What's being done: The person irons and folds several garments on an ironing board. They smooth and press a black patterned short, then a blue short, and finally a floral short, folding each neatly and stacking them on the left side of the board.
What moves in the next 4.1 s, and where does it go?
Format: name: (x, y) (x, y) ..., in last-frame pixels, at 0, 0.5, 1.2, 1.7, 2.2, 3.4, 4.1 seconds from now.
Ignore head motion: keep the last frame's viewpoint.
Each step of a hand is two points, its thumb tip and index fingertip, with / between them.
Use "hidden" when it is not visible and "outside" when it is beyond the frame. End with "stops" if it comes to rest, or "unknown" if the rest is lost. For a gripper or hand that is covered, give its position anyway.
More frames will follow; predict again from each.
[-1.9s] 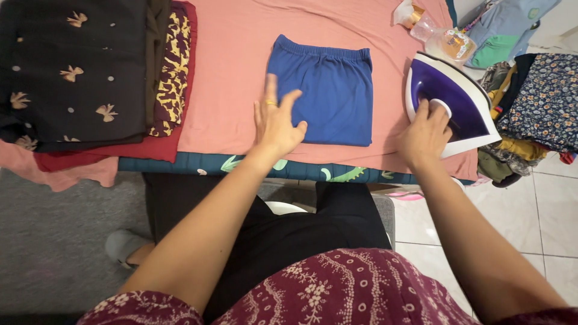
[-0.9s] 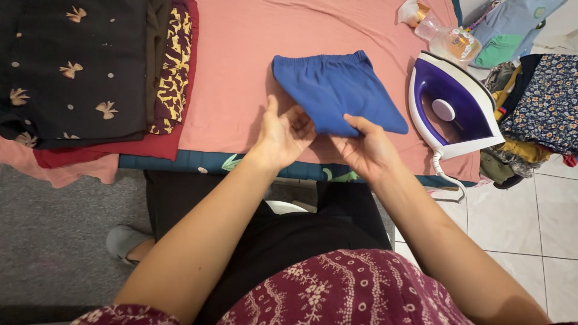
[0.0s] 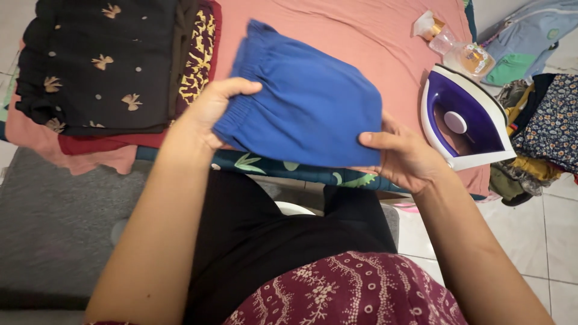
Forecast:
blue shorts: (303, 101) (146, 56) (112, 40) (126, 38) hidden (108, 33) (108, 33)
left hand: (255, 85)/(272, 88) (73, 10)/outside (40, 16)/(30, 22) (38, 16)/(35, 10) unknown
right hand: (365, 136)/(348, 112) (223, 70)/(226, 17) (169, 68)/(176, 9) (179, 70)/(175, 15) (231, 89)/(236, 67) (289, 142)/(285, 129) (398, 142)/(432, 103)

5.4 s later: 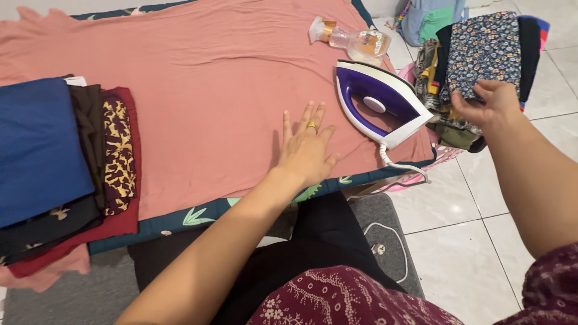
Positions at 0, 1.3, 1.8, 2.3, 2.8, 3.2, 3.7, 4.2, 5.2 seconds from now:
navy floral shorts: (483, 56) hidden hidden (238, 58) (256, 44) (271, 54) (242, 114) (223, 57) (240, 118)
purple and white iron: (380, 101) (380, 101) (380, 101) (380, 101) (380, 101) (380, 101) (380, 101) (380, 101) (372, 84)
left hand: (336, 159)/(333, 128) (302, 157)/(298, 128) (259, 82)/(225, 45) (234, 73)/(184, 28) (195, 21)/(205, 8) (158, 44)/(166, 24) (170, 132)/(144, 137) (112, 75)/(128, 90) (171, 170)/(156, 166)

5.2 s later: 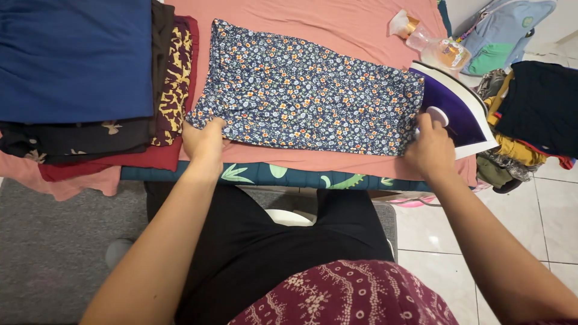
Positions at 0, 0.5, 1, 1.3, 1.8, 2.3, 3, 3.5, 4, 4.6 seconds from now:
purple and white iron: (452, 110) (457, 104) stops
left hand: (222, 121)/(205, 111) (222, 123)/(190, 108) (230, 115)/(217, 97) (223, 122)/(216, 100) (234, 116)/(208, 97) (244, 108)/(208, 88) (241, 105)/(198, 90) (230, 89)/(204, 86) (244, 97)/(218, 90) (249, 74)/(223, 72)
right hand: (414, 142)/(421, 121) (421, 125)/(424, 118) (398, 132)/(416, 129) (405, 118)/(408, 117) (270, 72)/(264, 51) (345, 122)/(344, 108) (390, 125)/(404, 129) (410, 138)/(416, 141) (406, 148)/(414, 139) (396, 96)/(392, 93)

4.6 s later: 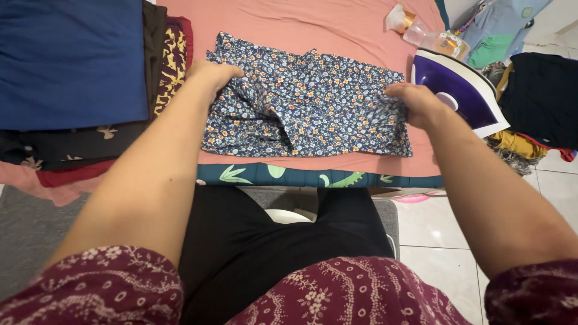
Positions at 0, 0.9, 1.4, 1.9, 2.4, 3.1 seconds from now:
navy floral shorts: (307, 101) (307, 84) (306, 93) (307, 95) (308, 97) (300, 96)
purple and white iron: (457, 94) (457, 94) (457, 94) (453, 93) (462, 85) (376, 113)
left hand: (241, 74)/(215, 73) (229, 92)/(201, 67) (228, 110)/(209, 93) (232, 108)/(203, 95) (238, 97)/(208, 87) (230, 68)/(214, 67)
right hand: (388, 92)/(385, 88) (392, 119)/(386, 102) (412, 125)/(403, 111) (411, 112)/(430, 103) (471, 82)/(489, 79) (375, 91)/(390, 90)

